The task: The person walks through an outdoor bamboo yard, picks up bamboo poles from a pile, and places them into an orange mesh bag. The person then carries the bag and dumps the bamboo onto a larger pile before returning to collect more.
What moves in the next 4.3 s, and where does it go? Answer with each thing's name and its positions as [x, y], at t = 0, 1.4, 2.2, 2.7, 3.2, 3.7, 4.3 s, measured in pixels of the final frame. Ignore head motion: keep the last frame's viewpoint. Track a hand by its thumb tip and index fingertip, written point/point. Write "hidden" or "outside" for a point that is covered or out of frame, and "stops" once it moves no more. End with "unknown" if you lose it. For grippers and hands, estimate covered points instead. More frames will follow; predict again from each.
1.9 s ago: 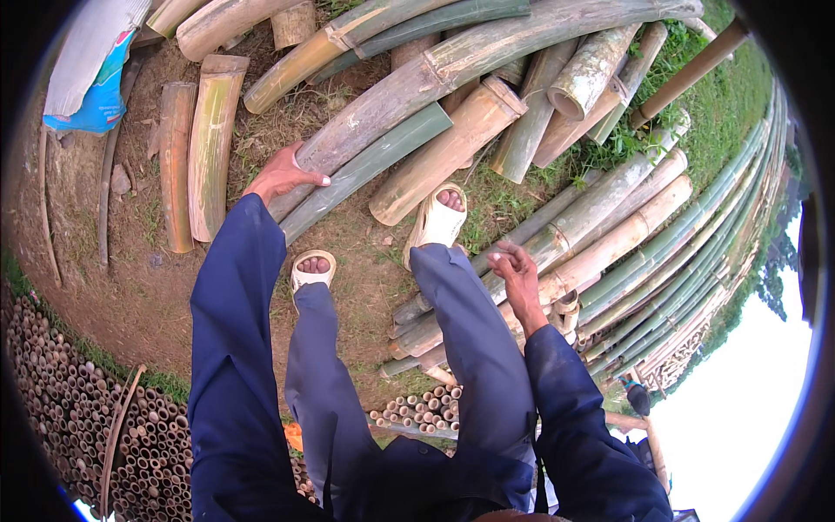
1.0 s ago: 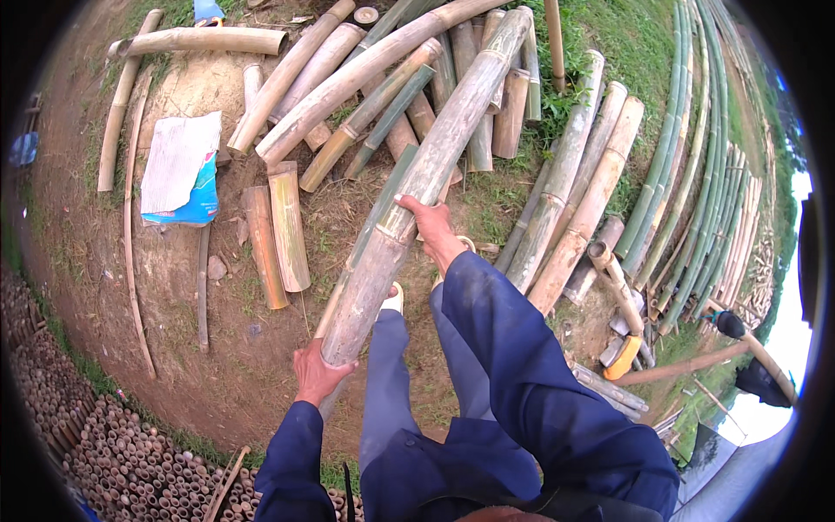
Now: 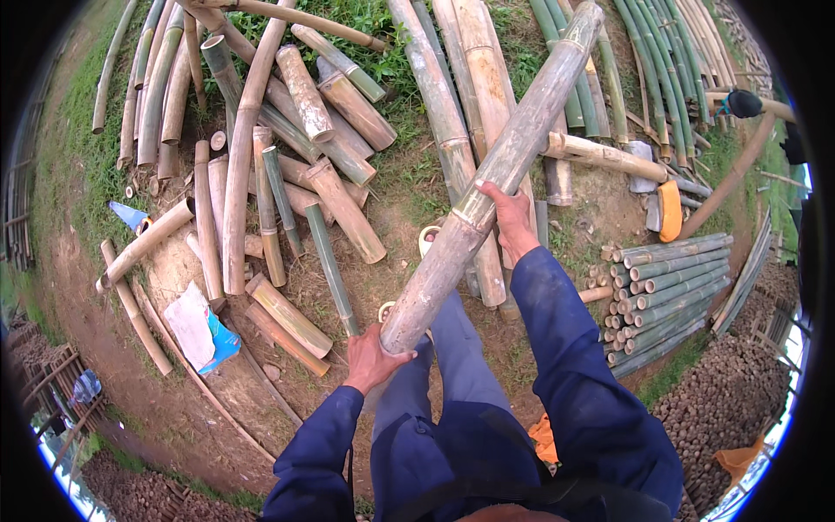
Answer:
thick grey-green bamboo pole: [489, 189] [439, 145] stops
short white-mottled bamboo piece: [304, 94] [304, 94] [304, 94] [311, 107] [323, 159] stops
left hand: [412, 357]/[383, 332] [402, 370]/[386, 369] [368, 339]/[371, 332] [367, 329]/[367, 329] [372, 252]/[363, 257] [362, 287]/[362, 289] [348, 380]/[349, 376]
right hand: [481, 184]/[488, 180] [491, 183]/[505, 147] [389, 150]/[399, 147] [322, 122]/[342, 113] [352, 192]/[373, 156] [448, 208]/[448, 210] [378, 258]/[390, 250]

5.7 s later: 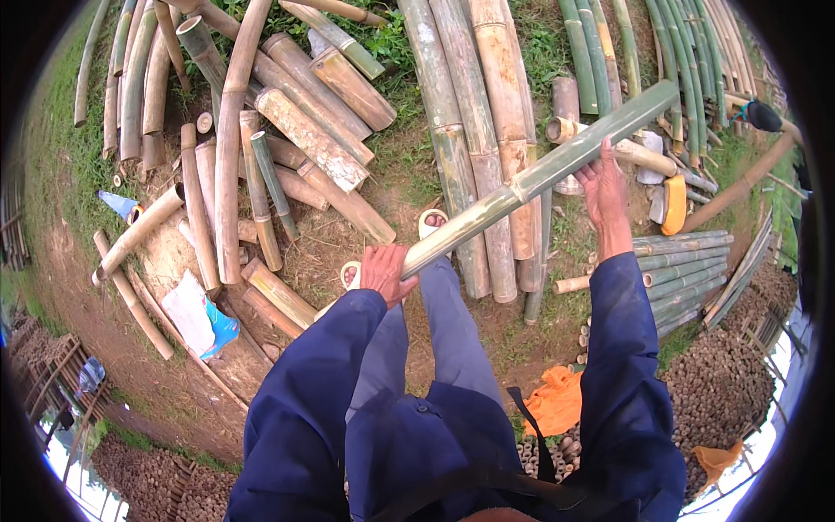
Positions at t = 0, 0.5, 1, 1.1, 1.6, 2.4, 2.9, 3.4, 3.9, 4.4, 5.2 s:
thin green bamboo pole: [522, 189] [498, 118] [490, 84] [485, 78] stops
long tan bamboo pole: [236, 85] [236, 85] [236, 85] [236, 85] [236, 85] [234, 140] [241, 177] [268, 263] [273, 318] [354, 325] [413, 286]
left hand: [415, 276]/[409, 247] [514, 156]/[486, 153] [444, 232]/[421, 213] [401, 265]/[381, 248] [355, 319]/[341, 319] [252, 224]/[227, 216] [267, 334]/[251, 324] [315, 452]/[293, 443] [317, 500]/[340, 490] [321, 469]/[325, 454] [467, 348]/[431, 320]
right hand: [599, 154]/[589, 150] [501, 271]/[528, 243] [510, 248]/[529, 230] [511, 247]/[531, 231] [493, 278]/[501, 268] [463, 329]/[487, 313] [285, 155]/[304, 134] [226, 188]/[257, 180] [237, 346]/[256, 328] [315, 408]/[323, 384] [553, 407]/[538, 393]

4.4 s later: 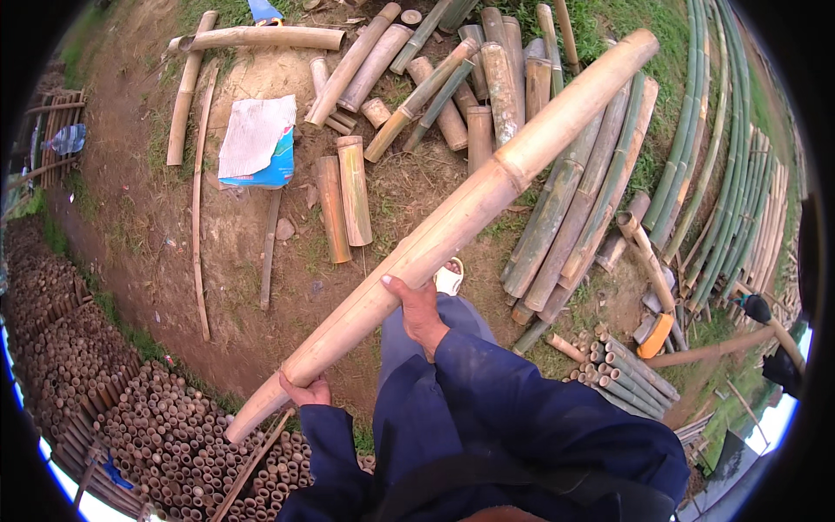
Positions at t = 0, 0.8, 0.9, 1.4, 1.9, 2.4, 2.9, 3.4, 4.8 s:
long tan bamboo pole: [437, 241] [530, 270] [555, 262] [609, 213] [600, 202] [595, 195] [561, 257] stops
orange mesh bag: [486, 448] [486, 448] [486, 448] [486, 448] [486, 448] [486, 448] [486, 448] [486, 448] [462, 462]
left hand: [277, 371]/[287, 358] [560, 293]/[537, 261] [582, 295]/[564, 262] [634, 208]/[623, 183] [624, 180]/[637, 166] [601, 186]/[613, 171] [488, 201]/[485, 183] [462, 265]/[438, 244] [405, 369]/[387, 340]
right hand: [390, 276]/[401, 263] [540, 413]/[525, 400] [533, 410]/[516, 396] [554, 321]/[536, 303] [602, 231]/[582, 217] [561, 260]/[577, 264] [512, 298]/[515, 306] [428, 362]/[422, 358] [453, 461]/[450, 471]

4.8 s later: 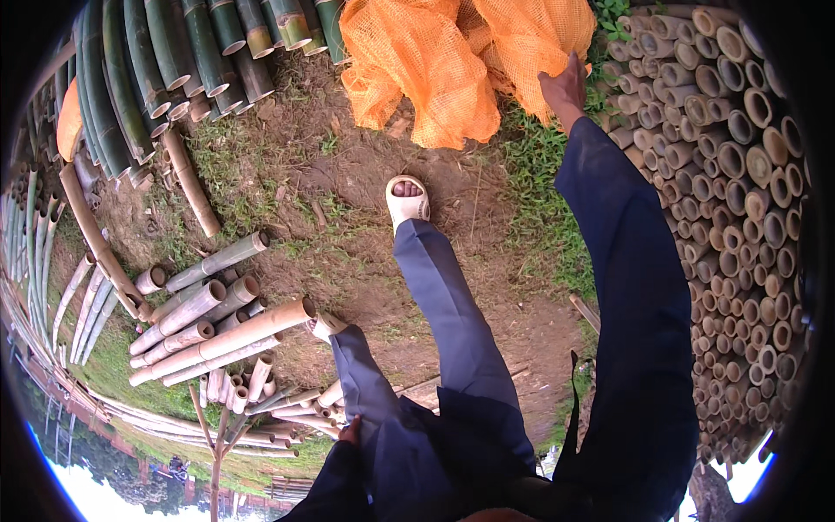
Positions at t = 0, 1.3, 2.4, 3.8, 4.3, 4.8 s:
short yellowish bamboo piece: [337, 390] [337, 390] [337, 390] [337, 390] [333, 389] [377, 406]
orange mesh bag: [532, 50] [351, 457] [463, 379] [414, 361] [415, 359] [407, 345]
left hand: [359, 415]/[354, 425] [322, 443]/[297, 431] [566, 384]/[559, 380] [384, 354]/[406, 356] [394, 353]/[397, 355] [334, 355]/[335, 349]
right hand: [540, 74]/[575, 55] outside [405, 459]/[403, 449] [344, 393]/[325, 383] [337, 387]/[331, 374] [356, 416]/[354, 400]

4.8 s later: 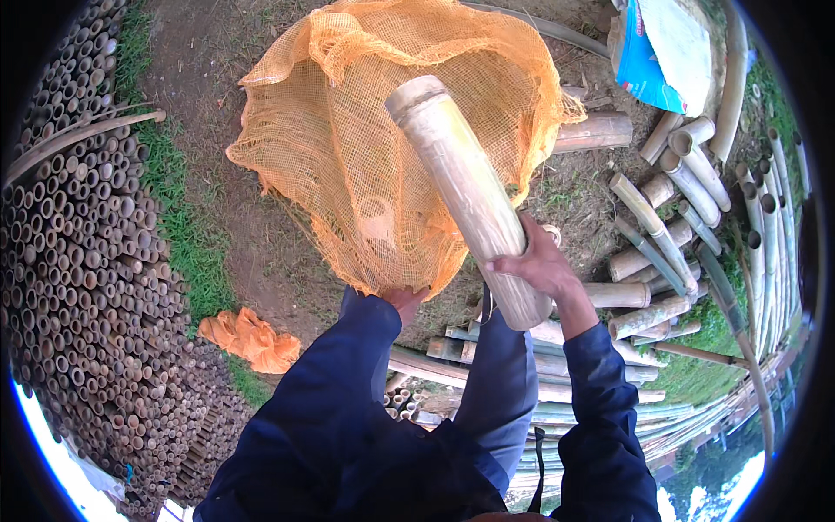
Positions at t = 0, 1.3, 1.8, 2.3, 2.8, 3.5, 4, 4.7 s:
short yellowish bamboo piece: [470, 198] [440, 145] stops
short orange-brown bamboo piece: [581, 132] [581, 132] [581, 132] [598, 123] [596, 132] [720, 222] [472, 108] [487, 106]
orange mesh bag: [385, 144] [411, 176] [440, 174] [457, 168] [450, 161] [470, 142] [450, 129] [483, 163]
left hand: [414, 304]/[422, 290] [415, 366]/[426, 364] [427, 174]/[427, 175] [448, 61]/[427, 61] outside outside outside [527, 106]/[524, 83]
right hand: [493, 265]/[511, 220] [568, 128]/[600, 107] [604, 120]/[587, 135] [605, 120]/[601, 131] [602, 119]/[606, 135] [703, 247]/[727, 233] [477, 137]/[511, 97] [615, 278]/[616, 284]

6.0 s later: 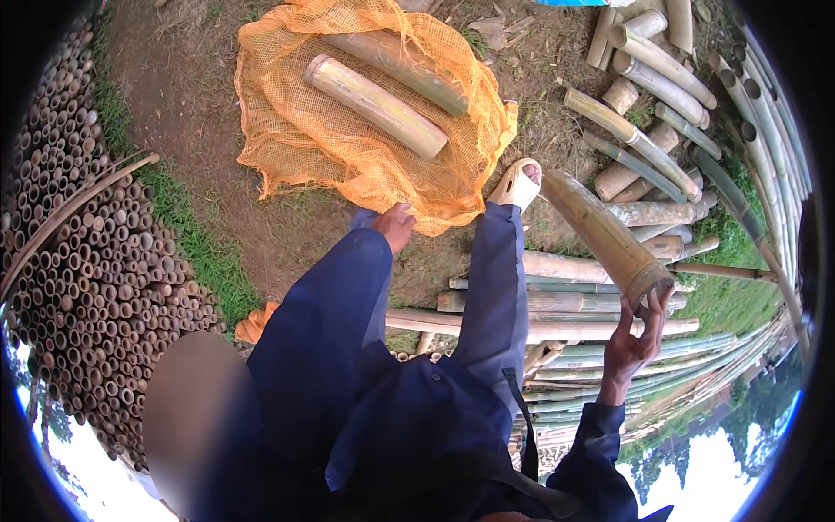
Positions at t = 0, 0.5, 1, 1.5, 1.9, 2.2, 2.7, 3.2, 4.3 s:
short white-mottled bamboo piece: [652, 213] [652, 213] [652, 213] [656, 210] [658, 217] [642, 196] [365, 130] [346, 138] [383, 133]
short tan bamboo piece: [607, 238] [387, 98] [395, 85] stops
orange mesh bag: [372, 115] [352, 119] [382, 110] [395, 100] [395, 100] [395, 100] [370, 140] [362, 149] [388, 125]
left hand: [418, 218]/[413, 207] [364, 204]/[362, 198] [393, 199]/[384, 188] [539, 170]/[532, 153] [533, 187]/[525, 169] [444, 186]/[431, 177] [366, 183]/[363, 192] [319, 268]/[315, 270] [323, 222]/[320, 210]
right hand: [628, 297]/[639, 292] [480, 129]/[487, 139] [525, 167]/[532, 167] [625, 195]/[626, 227] [626, 206]/[631, 222] [591, 226]/[609, 222] [414, 184]/[428, 146] [399, 169]/[397, 147] [666, 229]/[675, 249]

